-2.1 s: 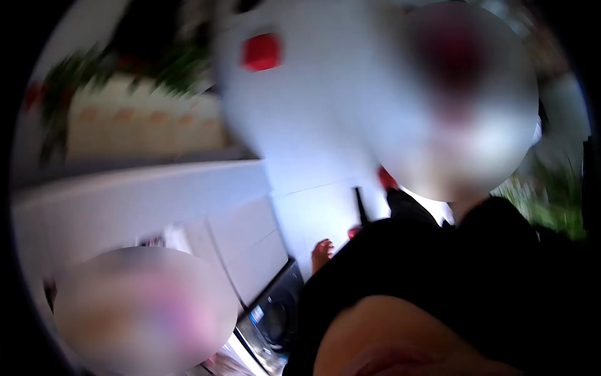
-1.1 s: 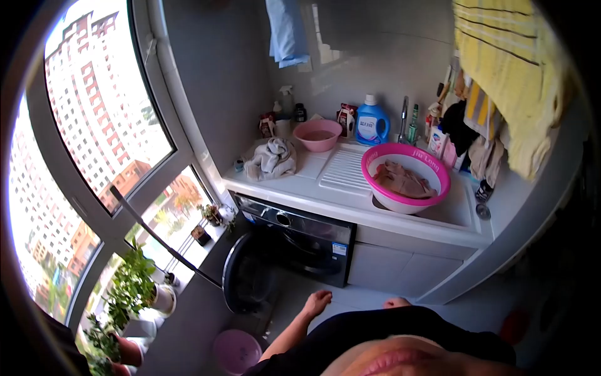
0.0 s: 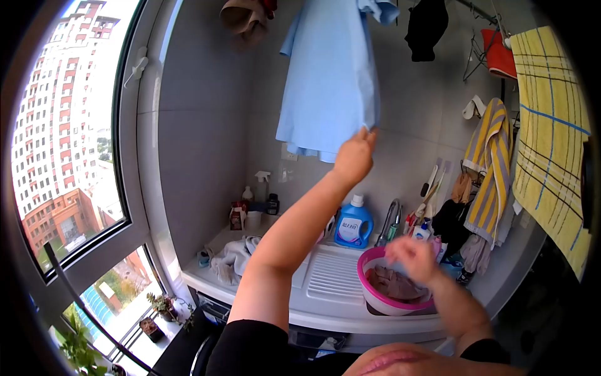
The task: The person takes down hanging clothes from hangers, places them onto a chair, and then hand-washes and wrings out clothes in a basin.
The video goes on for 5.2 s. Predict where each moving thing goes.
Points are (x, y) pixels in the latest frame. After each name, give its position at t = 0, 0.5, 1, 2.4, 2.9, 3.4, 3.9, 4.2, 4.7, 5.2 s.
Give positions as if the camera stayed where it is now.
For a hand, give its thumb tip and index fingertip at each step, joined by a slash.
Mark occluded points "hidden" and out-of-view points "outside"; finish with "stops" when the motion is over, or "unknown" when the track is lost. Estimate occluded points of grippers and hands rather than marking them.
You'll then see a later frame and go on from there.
light blue short-sleeved shirt: (329, 77) (335, 68) (322, 50) (330, 47) (301, 47) (303, 48) (329, 59) (356, 96) (408, 174) (477, 339)
left hand: (364, 148)/(371, 128) (367, 148)/(373, 135) (330, 137)/(334, 127) (300, 206)/(311, 189) (295, 274)/(287, 262) (294, 269)/(282, 258) (293, 272)/(278, 261) (292, 273)/(278, 260) (307, 263)/(264, 227) outside
right hand: (396, 247)/(390, 249) (397, 25)/(405, 29) outside outside outside outside outside outside (571, 107)/(555, 82) unknown

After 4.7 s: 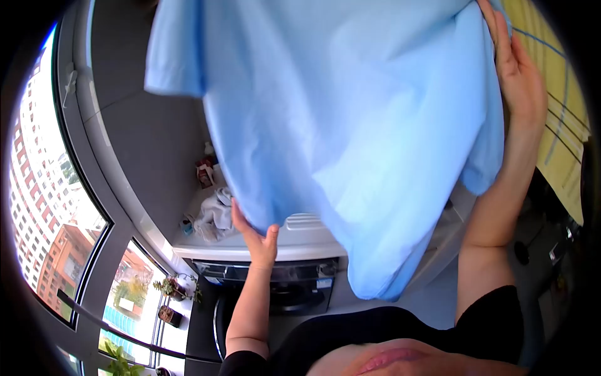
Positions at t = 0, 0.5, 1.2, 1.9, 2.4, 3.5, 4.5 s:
light blue short-sleeved shirt: (338, 122) (452, 258) (535, 311) (525, 328) (537, 338) hidden hidden
blue wire hanger: hidden (459, 113) (541, 244) (551, 306) hidden hidden hidden
left hand: (277, 224)/(233, 206) (392, 354)/(386, 343) (477, 327)/(483, 320) (546, 311)/(547, 310) unknown
right hand: (517, 36)/(494, 9) (559, 242)/(550, 230) unknown

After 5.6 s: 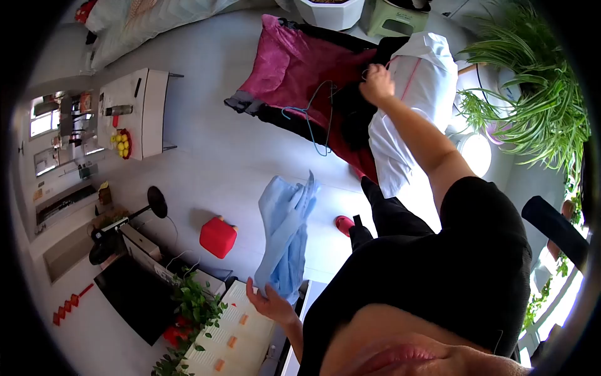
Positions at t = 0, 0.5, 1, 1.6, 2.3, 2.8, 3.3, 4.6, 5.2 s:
light blue short-sleeved shirt: (285, 235) (316, 231) (312, 274) outside outside outside outside outside outside
white shirt on a pink hanger: (418, 99) (416, 98) (458, 197) (400, 356) outside outside outside outside outside
left hand: (265, 286)/(256, 279) (282, 274)/(278, 270) (284, 303)/(284, 305) (201, 351)/(191, 344) outside/(231, 372) outside (221, 375)/outside outside (311, 374)/(302, 372)
right hand: (366, 81)/(372, 69) (378, 68)/(376, 67) (499, 203)/(486, 190) outside outside (266, 371)/(266, 363) outside outside outside/(305, 372)

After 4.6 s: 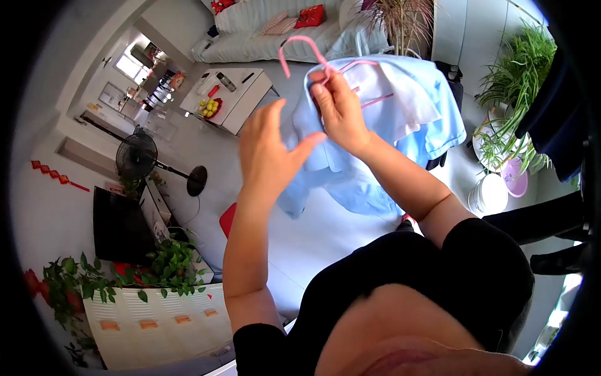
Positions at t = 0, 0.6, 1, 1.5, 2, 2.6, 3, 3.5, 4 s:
light blue short-sleeved shirt: (371, 160) (372, 203) (448, 166) (464, 120) (425, 124) (421, 134) (421, 134) hidden hidden
blue wire hanger: (372, 123) (372, 123) (372, 123) (372, 123) (372, 123) (370, 120) (344, 126) (303, 363) outside
white shirt on a pink hanger: (385, 103) (407, 132) (504, 108) (476, 53) (433, 88) (421, 98) (421, 98) hidden hidden
left hand: (314, 127)/(288, 107) (357, 151)/(350, 134) (403, 237)/(408, 222) (369, 207)/(371, 205) (342, 156)/(345, 161) (350, 177)/(351, 182) (343, 176)/(341, 180) (297, 355)/(299, 354) outside
right hand: (314, 90)/(315, 81) (363, 115)/(358, 120) (499, 129)/(491, 121) (463, 63)/(457, 62) (410, 106)/(412, 106) (369, 125)/(376, 128) (347, 139)/(346, 139) (345, 311)/(338, 315) outside

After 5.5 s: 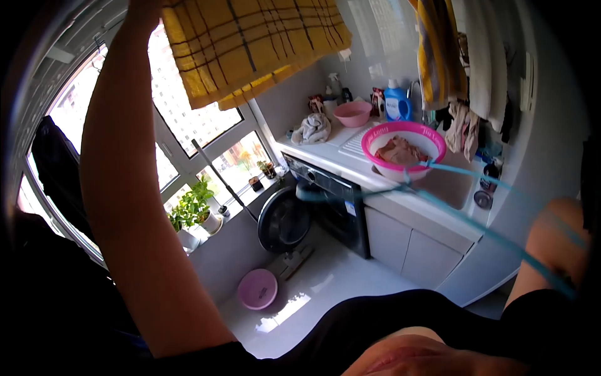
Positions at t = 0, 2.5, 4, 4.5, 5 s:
blue wire hanger: (451, 202) outside outside stops
left hand: outside (189, 127)/(187, 112) unknown

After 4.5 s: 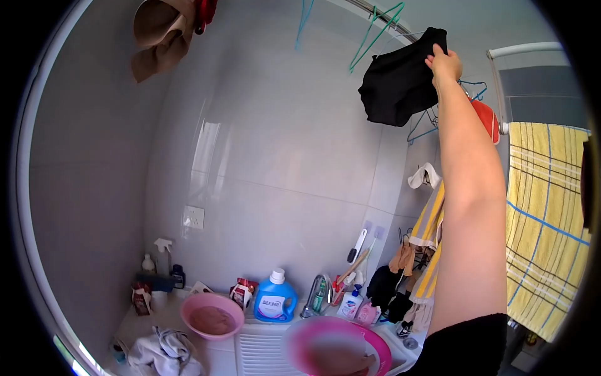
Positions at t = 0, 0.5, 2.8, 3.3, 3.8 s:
black underwear: (410, 83) (409, 94) hidden hidden (389, 116)

